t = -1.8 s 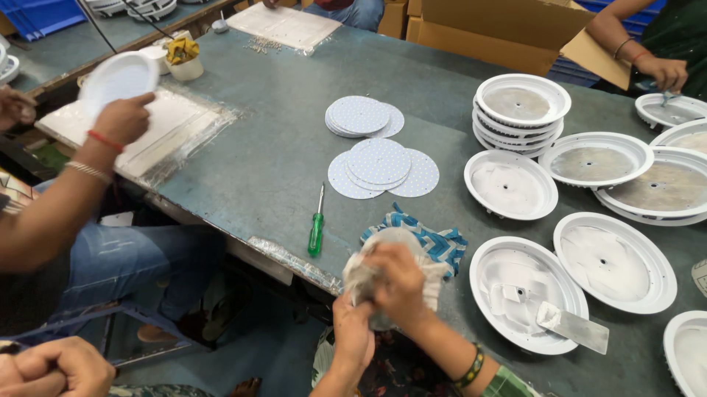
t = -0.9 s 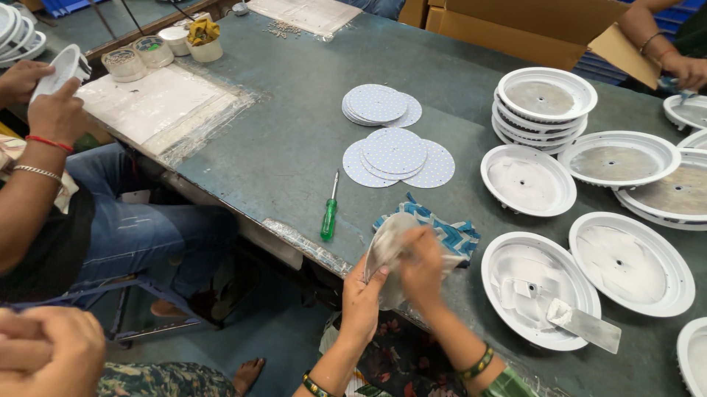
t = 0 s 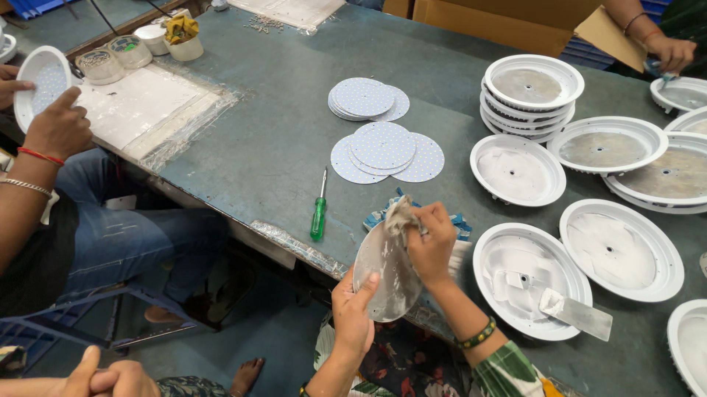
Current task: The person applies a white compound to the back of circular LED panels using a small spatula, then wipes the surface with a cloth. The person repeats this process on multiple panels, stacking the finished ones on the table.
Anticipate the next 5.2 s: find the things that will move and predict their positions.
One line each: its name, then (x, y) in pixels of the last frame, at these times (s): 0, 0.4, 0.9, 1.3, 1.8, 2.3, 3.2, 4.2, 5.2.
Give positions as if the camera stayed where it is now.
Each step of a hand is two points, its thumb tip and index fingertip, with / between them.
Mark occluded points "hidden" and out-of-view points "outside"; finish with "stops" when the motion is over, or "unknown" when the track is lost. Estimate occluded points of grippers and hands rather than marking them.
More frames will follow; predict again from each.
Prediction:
round LED panel with metal back: (387, 272) (373, 267) (384, 257) (360, 254) (386, 266) (383, 274) (380, 266) (381, 274) (365, 243)
beige striped cloth: (404, 223) (392, 248) (426, 293) (443, 260) (421, 256) (401, 231) (423, 282) (405, 216) (409, 281)
left hand: (373, 278)/(374, 259) (347, 265)/(364, 251) (344, 261)/(361, 250) (318, 268)/(332, 247) (367, 274)/(367, 251) (380, 287)/(377, 265) (364, 282)/(365, 256) (371, 292)/(364, 266) (317, 264)/(343, 251)
right hand: (402, 234)/(396, 226) (393, 249)/(390, 246) (378, 280)/(370, 274) (445, 229)/(437, 227) (412, 245)/(407, 235) (396, 243)/(393, 223) (424, 252)/(425, 237) (397, 228)/(397, 222) (354, 274)/(346, 270)

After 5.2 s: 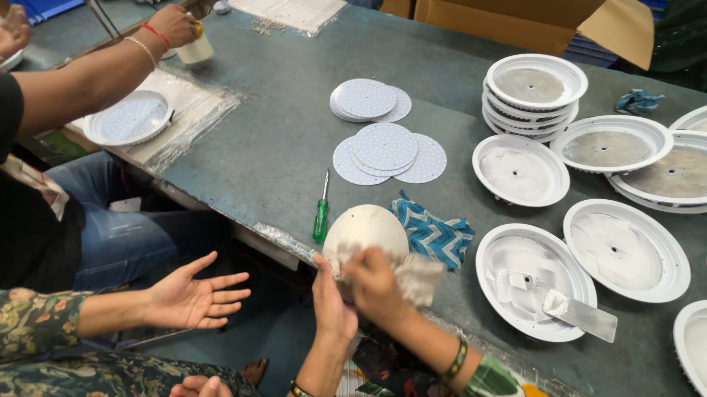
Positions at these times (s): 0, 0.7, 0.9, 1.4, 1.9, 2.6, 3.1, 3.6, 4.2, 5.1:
round LED panel with metal back: (366, 240) (343, 262) (326, 255) (307, 277) (240, 282) hidden hidden hidden hidden hidden
beige striped cloth: (411, 278) (420, 318) (371, 263) (350, 264) (423, 188) (441, 207) (441, 207) (460, 210) (397, 191) (397, 191)
blue zigzag cloth: (434, 234) (434, 234) (434, 234) (434, 234) (434, 234) (434, 234) (434, 234) (415, 221) (372, 249) (372, 249)
small metal spatula: (582, 315) (582, 315) (582, 315) (582, 315) (582, 315) (582, 315) (599, 318) (603, 306) (622, 330) (605, 308)
white round lamp housing: (535, 282) (535, 282) (535, 282) (535, 282) (535, 282) (535, 282) (538, 280) (528, 295) stops
round LED panel with metal back: (386, 146) (386, 146) (386, 146) (386, 146) (386, 146) (386, 146) (386, 146) (386, 146) (386, 151) (345, 144)
left hand: (319, 262)/(344, 248) (293, 264)/(310, 247) (279, 263)/(296, 246) (257, 286)/(271, 271) (206, 256)/(234, 258) (361, 263)/(379, 257) (491, 251)/(485, 247) (452, 243)/(451, 207) (426, 167)/(400, 131) (328, 158)/(334, 147)
right hand: (355, 271)/(347, 266) (374, 300)/(363, 296) (386, 257)/(369, 250) (364, 259)/(354, 250) (415, 201)/(420, 176) (606, 334)/(621, 302) (614, 323)/(615, 308) (622, 319)/(614, 312) (631, 345)/(630, 322) (622, 310)/(620, 305)

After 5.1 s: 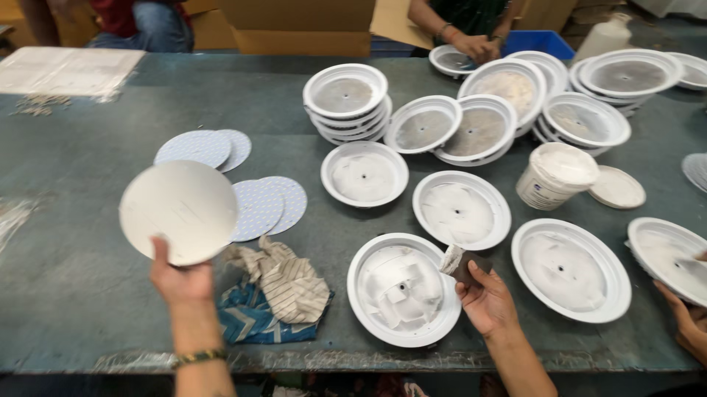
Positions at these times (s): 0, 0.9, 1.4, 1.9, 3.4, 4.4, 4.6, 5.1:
small metal spatula: (465, 266) (289, 287) (302, 259) (293, 287) (308, 300) (295, 267) (296, 275) (417, 221)
round LED panel with metal back: (178, 212) (301, 298) (300, 310) (296, 313) (271, 297) (281, 299) (279, 301) (285, 288)
left hand: (155, 241)/(162, 222) (268, 322)/(297, 293) (261, 322)/(275, 283) (258, 323)/(272, 283) (232, 313)/(235, 272) (233, 309)/(256, 273) (230, 312)/(248, 274) (234, 294)/(255, 263)
right hand: (474, 264)/(472, 260) (304, 314)/(279, 302) (318, 273)/(304, 261) (313, 295)/(294, 285) (325, 319)/(309, 309) (318, 277)/(302, 269) (314, 279)/(298, 274) (430, 233)/(427, 222)

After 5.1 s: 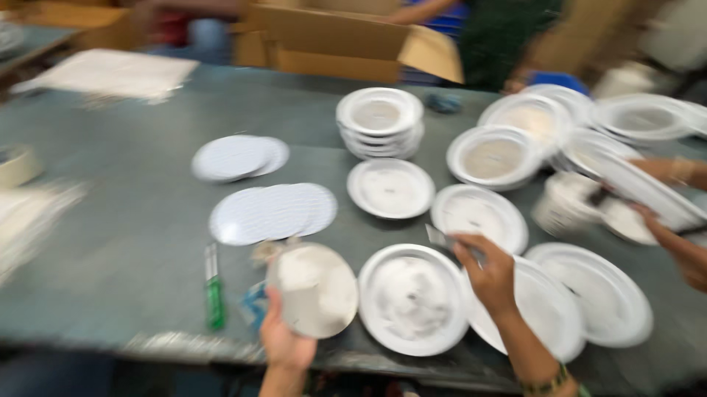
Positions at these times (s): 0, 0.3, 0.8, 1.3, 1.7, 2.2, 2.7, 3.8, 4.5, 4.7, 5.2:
small metal spatula: (444, 238) (549, 214) (559, 238) (605, 248) (569, 212) (575, 180) (587, 196) (411, 242) (403, 315) (399, 243) (381, 316)
round LED panel with metal back: (313, 290) (351, 298) (357, 295) (361, 287) (361, 288) (358, 281) (371, 281) (410, 263) (380, 268) (386, 271) (359, 267)
left hand: (269, 289)/(288, 262) (303, 290)/(318, 267) (302, 271)/(318, 252) (302, 258)/(315, 243) (304, 256)/(318, 240) (306, 252)/(319, 238) (306, 250)/(319, 237) (376, 251)/(388, 230) (342, 248)/(358, 228) (348, 252)/(364, 230) (319, 254)/(334, 231)
right hand: (458, 249)/(455, 240) (557, 217)/(555, 207) (571, 246)/(568, 236) (617, 257)/(618, 246) (570, 217)/(566, 206) (589, 184)/(578, 173) (598, 198)/(587, 192) (424, 251)/(416, 237) (428, 317)/(412, 314) (415, 253)/(407, 241) (402, 321)/(391, 311)

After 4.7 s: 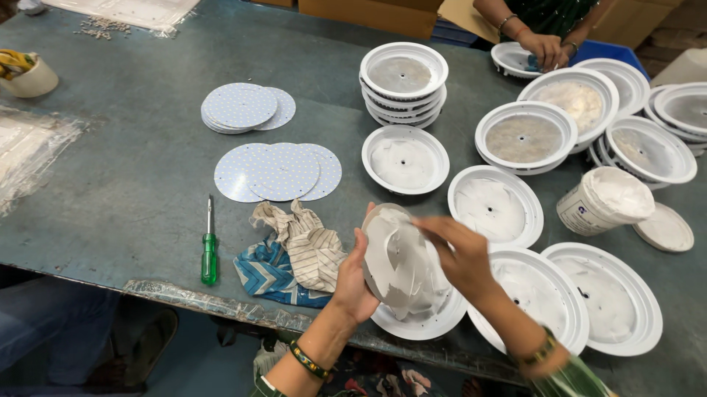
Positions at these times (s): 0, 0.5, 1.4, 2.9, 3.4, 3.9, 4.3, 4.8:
small metal spatula: (411, 226) (382, 299) (539, 276) (657, 185) (636, 201) (653, 187) (672, 199) (655, 230)
round LED panel with metal back: (393, 256) (364, 247) (417, 281) (136, 187) hidden hidden hidden hidden
round LED panel with metal back: (283, 171) (283, 171) (283, 171) (283, 171) (293, 175) (307, 176) (262, 148) (403, 229)
left hand: (355, 230)/(375, 206) (324, 228)/(342, 204) (447, 334)/(461, 291) (144, 223)/(128, 222) (311, 199)/(286, 168) (318, 195)/(308, 177) (225, 148)/(239, 141) (352, 210)/(390, 210)
right hand: (426, 238)/(420, 224) (404, 307)/(393, 297) (545, 288)/(551, 282) (657, 188)/(660, 179) (634, 199)/(637, 195) (661, 182)/(657, 180) (683, 192)/(682, 192) (666, 225)/(664, 220)

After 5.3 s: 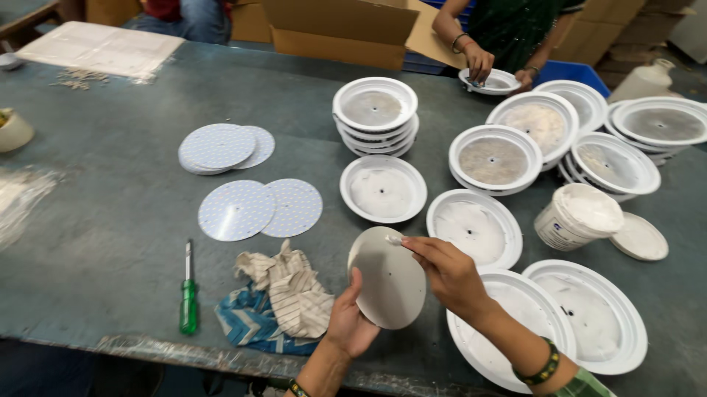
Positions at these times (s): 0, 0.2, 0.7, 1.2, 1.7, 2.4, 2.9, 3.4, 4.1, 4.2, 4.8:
small metal spatula: (397, 240) (380, 242) (342, 267) (357, 321) (382, 302) (306, 326) (325, 266) (330, 311) (332, 237) (335, 235) (332, 246)
round LED panel with metal back: (387, 277) (376, 286) (352, 289) (339, 298) (301, 298) (292, 291) (295, 299) (302, 273) (328, 288) stops
left hand: (353, 270)/(385, 262) (347, 278)/(382, 271) (328, 265)/(368, 260) (286, 267)/(341, 255) (245, 281)/(295, 256) (250, 274)/(295, 252) (248, 281)/(296, 256) (266, 274)/(300, 245) (293, 281)/(334, 259) stops
right hand: (420, 256)/(410, 240) (394, 255)/(388, 239) (362, 277)/(354, 261) (386, 331)/(368, 332) (406, 311)/(392, 301) (335, 315)/(314, 308) (352, 274)/(333, 270) (348, 325)/(338, 315) (348, 245)/(340, 234) (355, 240)/(347, 228) (352, 265)/(335, 252)

